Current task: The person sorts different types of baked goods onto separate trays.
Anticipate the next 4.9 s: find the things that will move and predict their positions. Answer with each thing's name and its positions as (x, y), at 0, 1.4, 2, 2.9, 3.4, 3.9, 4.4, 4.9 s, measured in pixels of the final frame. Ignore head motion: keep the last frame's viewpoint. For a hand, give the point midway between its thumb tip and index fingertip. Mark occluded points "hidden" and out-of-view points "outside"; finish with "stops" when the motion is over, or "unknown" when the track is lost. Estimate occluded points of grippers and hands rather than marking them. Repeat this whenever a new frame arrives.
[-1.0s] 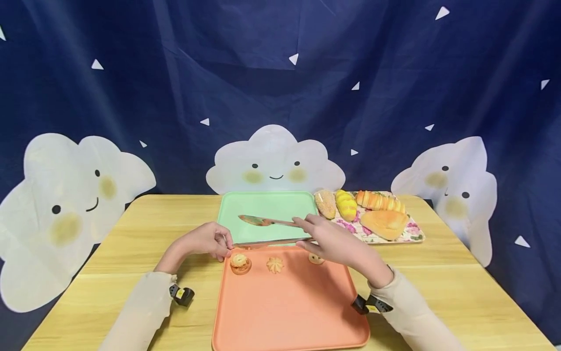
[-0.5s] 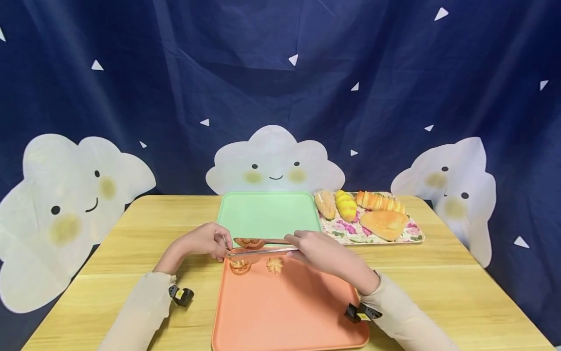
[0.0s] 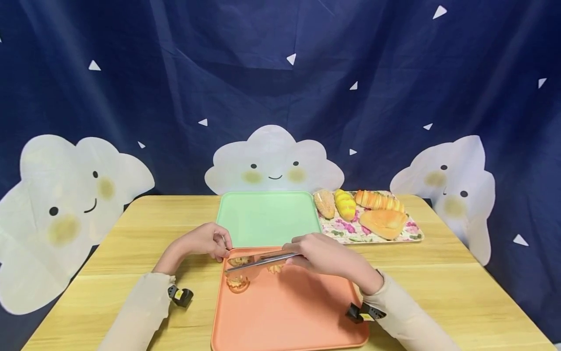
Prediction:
metal tongs: (266, 259) (268, 252) (268, 251) (306, 197) (319, 193) (320, 200) stops
small round golden cookie: (238, 260) (239, 260) (240, 257) (283, 189) (300, 186) (303, 195) (304, 198) (298, 207)
right hand: (286, 264) (287, 254) (285, 252) (320, 203) (331, 201) (334, 211) stops

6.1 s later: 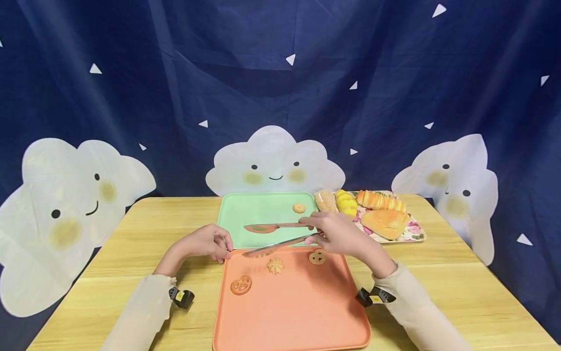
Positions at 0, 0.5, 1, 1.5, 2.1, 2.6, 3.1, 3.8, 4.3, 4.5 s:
metal tongs: (283, 235) (277, 255) (273, 262) (270, 264) (269, 263) (269, 263) (273, 259) (276, 242) (296, 210) (301, 206)
brown pretzel-shaped cookie: (241, 285) (241, 285) (241, 285) (241, 285) (242, 281) (241, 280) (247, 275) (251, 255) (275, 208) (280, 204)
right hand: (300, 234) (291, 251) (289, 258) (287, 260) (284, 260) (284, 259) (292, 254) (296, 237) (314, 210) (319, 207)

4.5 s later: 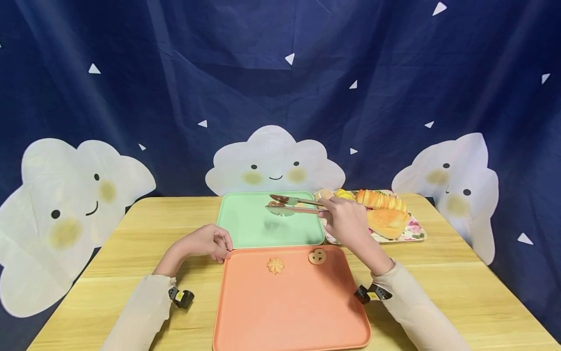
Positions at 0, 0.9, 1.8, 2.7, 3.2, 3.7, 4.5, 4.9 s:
metal tongs: (301, 206) (317, 212) (317, 212) (313, 220) (303, 239) (300, 245) stops
brown pretzel-shaped cookie: (280, 204) (301, 212) (299, 222) stops
right hand: (319, 207) (334, 219) (334, 220) (328, 218) (319, 233) (315, 240) stops

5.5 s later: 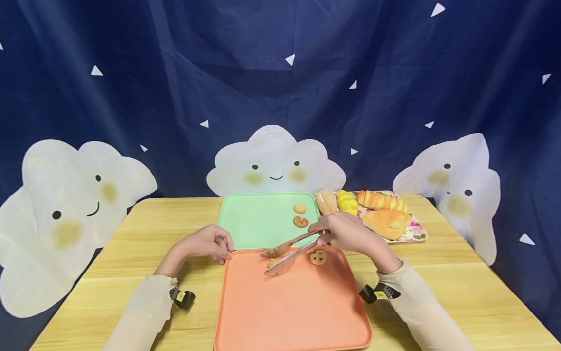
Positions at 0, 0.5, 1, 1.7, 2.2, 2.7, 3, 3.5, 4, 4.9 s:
metal tongs: (297, 246) (296, 245) (296, 245) (293, 239) (296, 218) (302, 212) stops
flower-shaped cookie: (274, 262) (273, 261) (274, 262) (270, 252) (271, 222) (279, 215) (281, 217) (282, 221) (282, 225) (282, 228)
right hand: (312, 240) (312, 238) (311, 239) (311, 231) (314, 214) (318, 212) (319, 215) (322, 218) (321, 222) (312, 216)

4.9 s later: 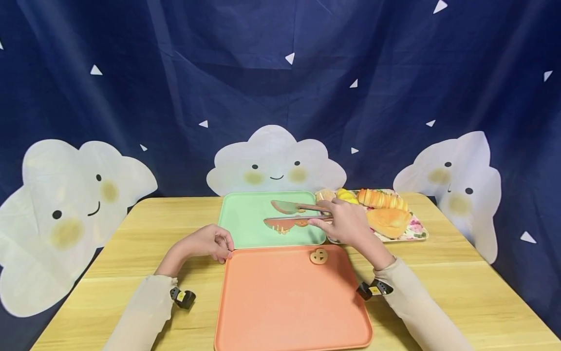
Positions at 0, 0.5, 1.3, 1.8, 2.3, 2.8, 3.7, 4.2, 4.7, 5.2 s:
metal tongs: (305, 214) (318, 222) (333, 235) (334, 236) (332, 236) (331, 236) (313, 221) (308, 211) (307, 204) (305, 201)
round smiley-face cookie: (319, 256) (319, 256) (319, 256) (319, 256) (315, 253) (314, 253) (291, 228) (284, 213) (285, 205) (284, 202)
right hand: (312, 215) (328, 220) (346, 228) (348, 233) (348, 233) (347, 233) (329, 216) (321, 210) (319, 206) (316, 201)

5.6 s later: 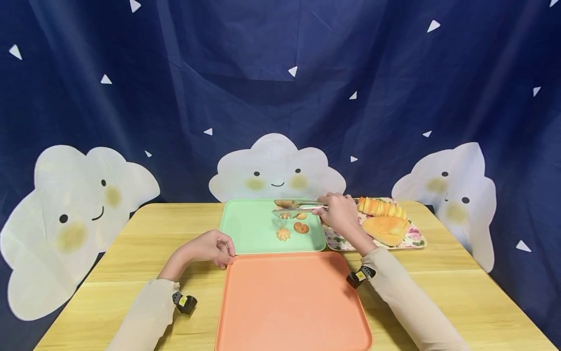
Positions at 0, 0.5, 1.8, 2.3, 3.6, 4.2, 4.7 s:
metal tongs: (304, 207) (304, 208) (304, 208) (309, 219) (372, 236) (377, 244) (383, 248)
right hand: (313, 207) (312, 208) (313, 211) (322, 220) (381, 234) (388, 244) (393, 247)

